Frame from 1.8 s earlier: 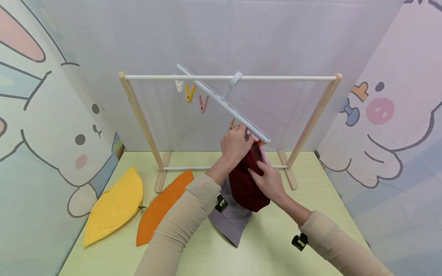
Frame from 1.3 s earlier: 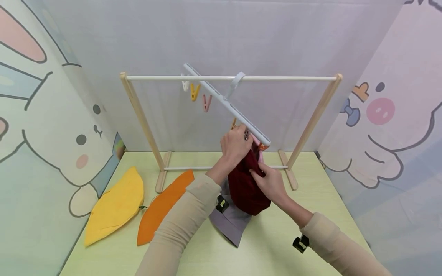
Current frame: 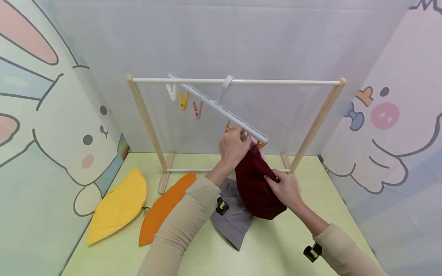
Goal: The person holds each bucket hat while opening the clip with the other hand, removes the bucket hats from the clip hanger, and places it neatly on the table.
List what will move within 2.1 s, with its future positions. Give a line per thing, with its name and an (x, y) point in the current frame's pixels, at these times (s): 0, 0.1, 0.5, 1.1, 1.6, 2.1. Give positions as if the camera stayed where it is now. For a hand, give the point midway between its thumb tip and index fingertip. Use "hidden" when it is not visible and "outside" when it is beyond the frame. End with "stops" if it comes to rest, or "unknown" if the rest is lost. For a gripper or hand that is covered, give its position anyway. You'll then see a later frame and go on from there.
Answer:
dark red bucket hat: (257, 189) (258, 188) (260, 188) (265, 189) (269, 191) (276, 192)
pale blue clip hanger: (218, 107) (216, 107) (210, 106) (209, 108) stops
right hand: (268, 179) (270, 178) (273, 177) (281, 179) (284, 178) (291, 177)

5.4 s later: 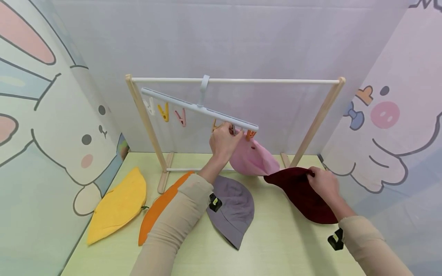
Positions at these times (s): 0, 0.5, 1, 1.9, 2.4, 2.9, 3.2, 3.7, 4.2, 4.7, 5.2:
dark red bucket hat: (303, 194) (307, 193) (310, 195) (295, 190) (281, 185) (276, 189) (280, 190) (287, 198) (287, 200) stops
right hand: (313, 174) (317, 172) (319, 174) (299, 177) (289, 183) (280, 193) (275, 198) (268, 206) (263, 207) stops

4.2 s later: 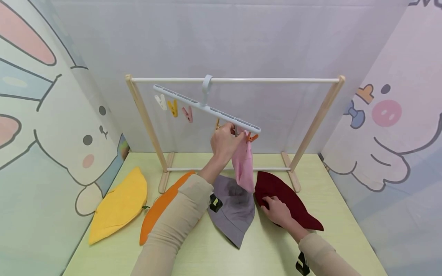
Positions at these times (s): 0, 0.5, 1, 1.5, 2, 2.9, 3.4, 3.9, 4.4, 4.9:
right hand: (264, 206) (263, 208) (264, 205) (264, 198) (263, 186) (255, 174) (248, 169) (245, 168) (250, 169) (258, 167)

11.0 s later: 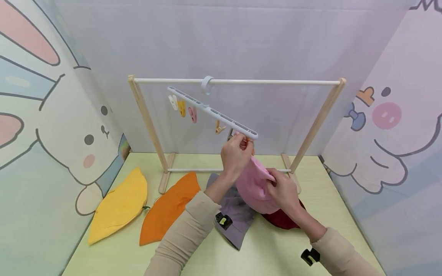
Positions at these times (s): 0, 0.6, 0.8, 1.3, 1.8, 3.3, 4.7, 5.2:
pink bucket hat: (256, 186) (260, 182) (261, 177) (268, 171) (276, 171) (306, 178) (331, 191) (332, 192)
right hand: (268, 178) (274, 173) (278, 170) (285, 165) (295, 166) (324, 171) (346, 183) (346, 184)

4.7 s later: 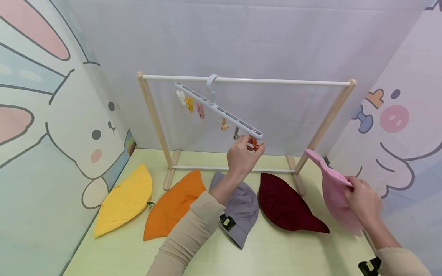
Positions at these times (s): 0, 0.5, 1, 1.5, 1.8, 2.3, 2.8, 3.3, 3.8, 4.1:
pink bucket hat: (337, 193) (338, 194) (334, 187) (322, 180) (322, 183) (323, 188) (331, 196) (334, 203) stops
right hand: (353, 185) (352, 186) (344, 186) (334, 190) (335, 192) (332, 195) (327, 198) (321, 204) (317, 208) (315, 209)

